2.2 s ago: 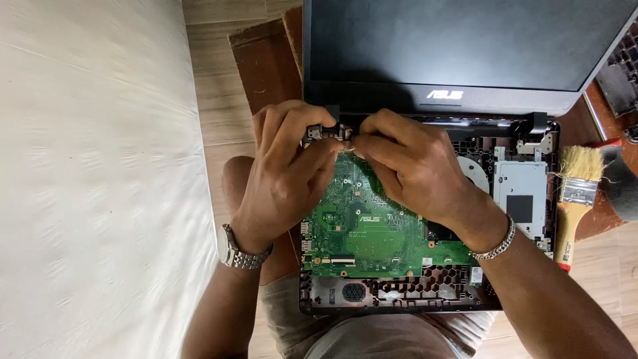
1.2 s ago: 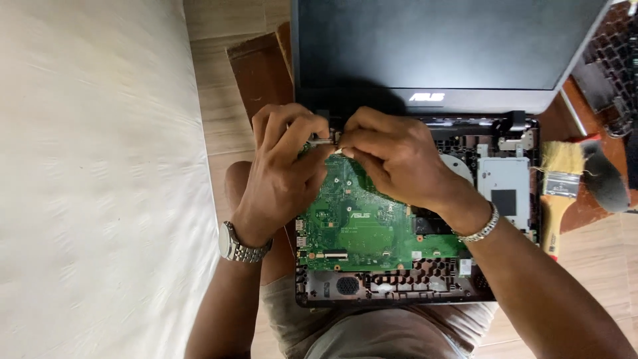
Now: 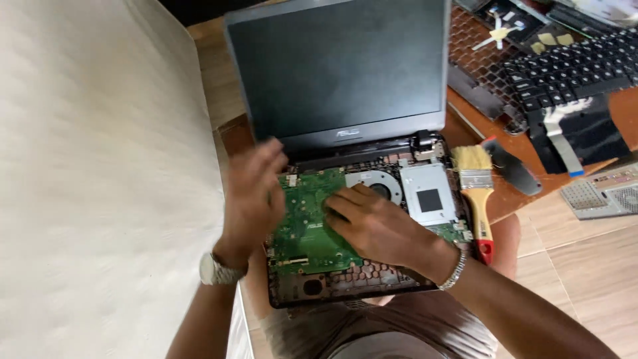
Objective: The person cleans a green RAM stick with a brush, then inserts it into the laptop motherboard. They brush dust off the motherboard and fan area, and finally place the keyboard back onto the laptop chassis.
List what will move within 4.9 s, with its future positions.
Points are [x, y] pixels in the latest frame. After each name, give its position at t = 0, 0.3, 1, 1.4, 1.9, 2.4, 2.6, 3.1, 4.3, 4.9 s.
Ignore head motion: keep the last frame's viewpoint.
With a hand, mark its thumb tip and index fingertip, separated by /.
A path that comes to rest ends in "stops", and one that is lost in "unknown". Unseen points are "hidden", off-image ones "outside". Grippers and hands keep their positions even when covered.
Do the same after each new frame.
open ASUS laptop: [347, 152] [343, 147] stops
green and black stick-shaped battery pack: [578, 22] [578, 22] [578, 22] [578, 22] [578, 22] [578, 22] [586, 9] hidden [423, 313] [440, 286]
left hand: [272, 171]/[286, 159] [234, 73]/[245, 70] [214, 123]/[214, 115] [256, 119]/[223, 98] [363, 263]/[344, 229] [348, 260]/[328, 236] [342, 266]/[321, 242] [353, 256]/[336, 233] outside/[425, 302] [439, 343]/[401, 254]
right hand: [334, 221]/[330, 222] [331, 218]/[330, 220] [324, 222]/[326, 215] [329, 223]/[329, 216] [422, 201]/[404, 208] [577, 23]/[594, 6] [577, 21]/[591, 5] unknown

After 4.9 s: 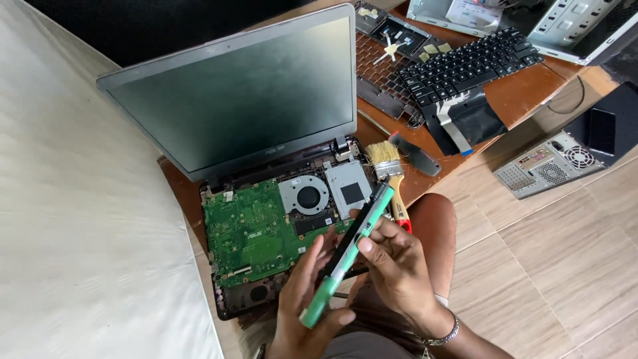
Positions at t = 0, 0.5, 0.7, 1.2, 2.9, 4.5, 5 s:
green and black stick-shaped battery pack: [347, 255] [312, 215] [318, 203] [353, 189] [405, 220] [340, 240] [319, 247]
wooden paintbrush with red tip: [391, 179] [391, 179] [391, 179] [438, 199] [467, 259] [409, 223] [393, 265]
left hand: [349, 304]/[318, 237] [286, 259]/[289, 218] [314, 242]/[296, 204] [352, 232]/[339, 190] [363, 264]/[362, 238] [317, 265]/[319, 246] [287, 278]/[306, 258]
right hand: [360, 245]/[352, 222] [417, 219]/[420, 197] [393, 234]/[405, 203] [461, 212]/[467, 203] [453, 229]/[467, 236] [386, 227]/[387, 230] [395, 222]/[391, 212]

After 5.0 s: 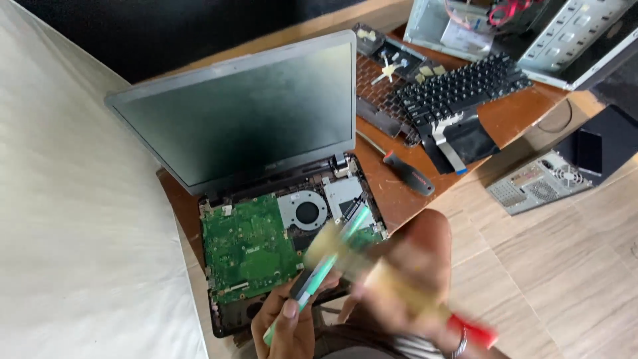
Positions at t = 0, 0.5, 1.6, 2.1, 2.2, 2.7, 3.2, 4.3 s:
green and black stick-shaped battery pack: [321, 267] [335, 251] [333, 260] [327, 266] [324, 268] [312, 270] [309, 259] [302, 276]
wooden paintbrush with red tip: [394, 284] [379, 297] [371, 320] [374, 313] [408, 271] [427, 266] [370, 322] [378, 330]
left hand: [288, 297]/[307, 276] [283, 285]/[309, 276] [306, 278]/[315, 257] [308, 277]/[334, 297] [307, 278]/[334, 299] [293, 283]/[329, 283] [290, 272]/[309, 227] [280, 269]/[312, 232]
right hand: [396, 241]/[393, 232] [359, 277]/[370, 243] [418, 320]/[397, 271] [403, 289]/[335, 265] [372, 271]/[372, 268] [390, 280]/[380, 258] [330, 339]/[327, 309] [345, 282]/[327, 278]

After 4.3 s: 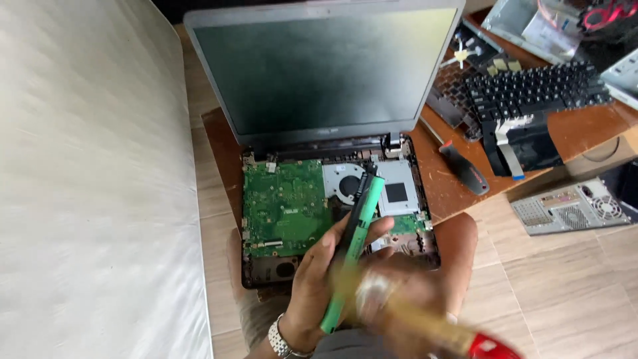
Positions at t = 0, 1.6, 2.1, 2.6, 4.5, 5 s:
green and black stick-shaped battery pack: [354, 247] [376, 258] [371, 260] [367, 263] [362, 261] [365, 267]
wooden paintbrush with red tip: [414, 317] [433, 324] [508, 290] [460, 287] [431, 315] [418, 327]
left hand: [336, 236]/[368, 207] [362, 296]/[371, 252] [366, 294]/[368, 232] [374, 281]/[340, 217] [341, 275]/[366, 237] [352, 275]/[381, 248]
right hand: [386, 264]/[367, 257] [428, 280]/[421, 279] [465, 265]/[484, 239] [443, 262]/[479, 253] [400, 284]/[384, 271] [349, 267]/[338, 270]

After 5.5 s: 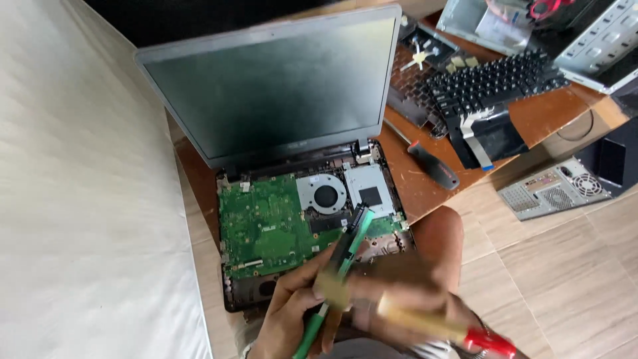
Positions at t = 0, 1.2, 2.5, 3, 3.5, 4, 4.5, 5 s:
green and black stick-shaped battery pack: [336, 274] [355, 295] [328, 293] [328, 296] [313, 285] [325, 282] [325, 304] [347, 271]
wooden paintbrush with red tip: [409, 316] [452, 219] outside outside [410, 310] [391, 340] [432, 261] [417, 257]
left hand: [324, 288]/[336, 243] [252, 329]/[335, 290] outside/[326, 266] [344, 333]/[327, 271] outside/[317, 238] [300, 318]/[320, 243] [296, 345]/[311, 272] [332, 309]/[330, 270]
right hand: [428, 319]/[414, 285] [427, 276]/[423, 266] outside/[347, 349] [400, 348]/[390, 300] [363, 311]/[415, 254] [351, 335]/[352, 310] [400, 249]/[381, 231] [382, 250]/[378, 247]

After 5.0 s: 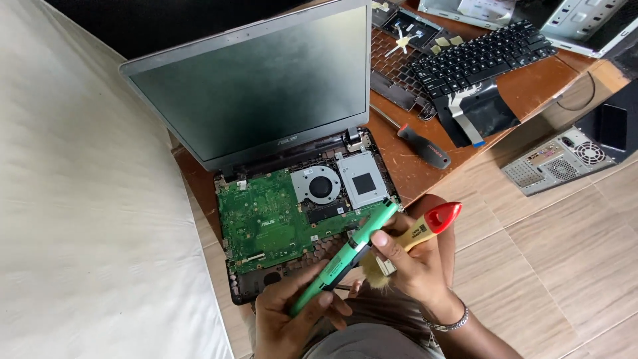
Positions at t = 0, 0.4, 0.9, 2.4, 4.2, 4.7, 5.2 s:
green and black stick-shaped battery pack: [344, 258] [346, 258] [347, 261] [358, 260] [336, 238] [348, 234] [350, 242]
wooden paintbrush with red tip: [411, 239] [413, 239] [411, 241] [412, 243] [343, 327] [412, 285] [407, 235]
left hand: [331, 294]/[328, 259] [337, 296]/[329, 260] [339, 296]/[330, 263] [341, 298]/[332, 278] [269, 281]/[318, 256] [319, 259]/[342, 247] [330, 280]/[332, 248]
right hand: [376, 235]/[373, 233] [375, 239]/[370, 222] [374, 242]/[370, 232] [380, 241]/[373, 220] [252, 298]/[377, 245] [379, 264]/[401, 251] [387, 220]/[371, 220]

